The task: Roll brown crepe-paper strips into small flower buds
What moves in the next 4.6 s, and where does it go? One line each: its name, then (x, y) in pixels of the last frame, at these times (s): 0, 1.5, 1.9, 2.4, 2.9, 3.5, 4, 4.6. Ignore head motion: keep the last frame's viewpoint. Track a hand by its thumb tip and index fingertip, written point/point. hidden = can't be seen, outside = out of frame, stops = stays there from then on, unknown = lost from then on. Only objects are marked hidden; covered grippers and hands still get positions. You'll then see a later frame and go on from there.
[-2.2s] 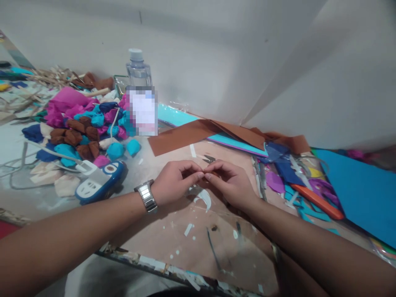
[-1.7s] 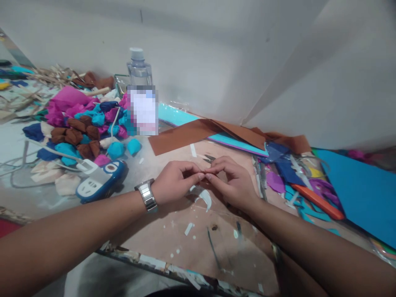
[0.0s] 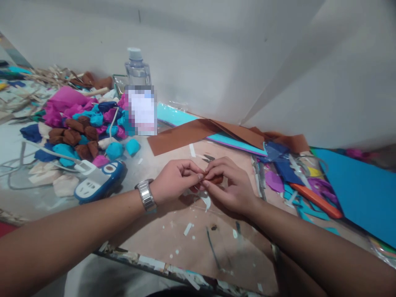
left hand: (209, 175)/(202, 177) (205, 173)/(208, 170) (205, 174)/(209, 173) (206, 170)/(203, 172) (207, 169)/(202, 175) (212, 170)/(203, 177) (208, 173)/(207, 175) (205, 175)/(205, 179)
right hand: (205, 180)/(207, 180) (205, 177)/(206, 169) (206, 175)/(211, 169) (202, 179)/(203, 170) (203, 178)/(204, 172) (204, 180)/(207, 174) (207, 174)/(209, 168) (204, 176)/(205, 173)

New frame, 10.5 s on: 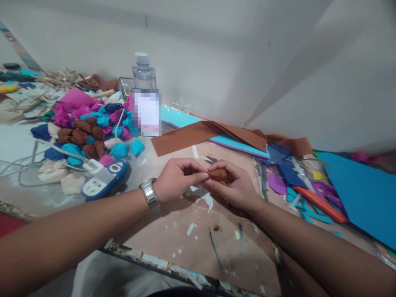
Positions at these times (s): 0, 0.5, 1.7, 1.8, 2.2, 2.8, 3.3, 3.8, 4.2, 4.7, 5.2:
small brown crepe-paper bud: (217, 175) (220, 173) (219, 175) (218, 174) (220, 174) (217, 174) (217, 173) (216, 168) (143, 121) (83, 111) (92, 116)
left hand: (211, 176)/(205, 174) (210, 176)/(207, 174) (213, 174)/(206, 179) (213, 173)/(206, 178) (211, 174)/(206, 178) (211, 173)/(205, 178) (209, 171)/(204, 176) (208, 165)/(204, 174) (203, 165)/(202, 172) (208, 164)/(207, 176) unknown
right hand: (206, 180)/(208, 171) (208, 177)/(212, 171) (207, 178)/(210, 173) (207, 179)/(210, 169) (212, 173)/(213, 173) (206, 178)/(208, 171) (206, 178)/(210, 170) (208, 173)/(214, 161) (135, 131)/(137, 114) (91, 119)/(84, 118) (97, 126)/(88, 119)

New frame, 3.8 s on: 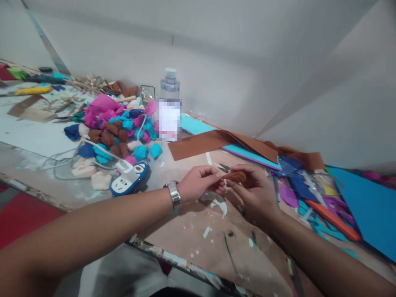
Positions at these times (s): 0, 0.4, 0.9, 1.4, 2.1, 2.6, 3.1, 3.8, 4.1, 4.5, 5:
small brown crepe-paper bud: (235, 177) (175, 130) (114, 115) (119, 120) hidden hidden hidden hidden hidden hidden hidden
long brown crepe-paper strip: (223, 139) (223, 139) (223, 139) (223, 139) (223, 139) (220, 137) (222, 185) (215, 193) (217, 194) (222, 199) (243, 207)
right hand: (227, 180)/(232, 170) (167, 138)/(170, 124) (119, 122)/(114, 121) (123, 129)/(115, 122) (169, 113)/(168, 113) (225, 130)/(221, 128) (242, 185)/(230, 180) (236, 184)/(239, 176) (239, 182)/(243, 172) (240, 182)/(243, 179) (242, 192)/(236, 190)

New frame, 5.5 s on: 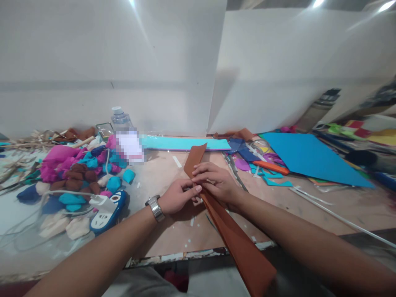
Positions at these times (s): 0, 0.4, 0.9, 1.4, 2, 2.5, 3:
long brown crepe-paper strip: (209, 198) (207, 199) (207, 199) (208, 201) (209, 202) (206, 200) (200, 199)
left hand: (204, 186)/(201, 195) (203, 184)/(198, 195) (203, 183)/(197, 194) (206, 187)/(197, 195) (204, 188)/(190, 193) (196, 185)/(186, 182) (186, 175)/(183, 163)
right hand: (198, 181)/(193, 183) (198, 180)/(195, 181) (201, 178)/(199, 180) (200, 179)/(199, 181) (201, 179)/(199, 182) (202, 176)/(201, 178) (209, 168)/(208, 167)

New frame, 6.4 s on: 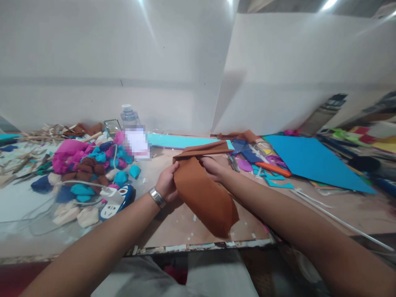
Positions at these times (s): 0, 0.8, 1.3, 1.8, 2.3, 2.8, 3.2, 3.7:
long brown crepe-paper strip: (198, 179) (198, 180) (202, 179) (200, 182) (199, 183) (193, 177) (198, 175) (191, 170)
left hand: (181, 163)/(191, 162) (180, 162)/(190, 163) (195, 172)/(183, 158) (183, 167)/(184, 157) (182, 168)/(182, 157) (178, 162)/(172, 152) (190, 168)/(187, 159) (183, 167)/(179, 158)
right hand: (188, 159)/(185, 159) (200, 158)/(200, 153) (205, 152)/(206, 150) (205, 151)/(207, 149) (202, 161)/(204, 152) (205, 167)/(201, 162) (206, 168)/(202, 160) (209, 167)/(205, 162)

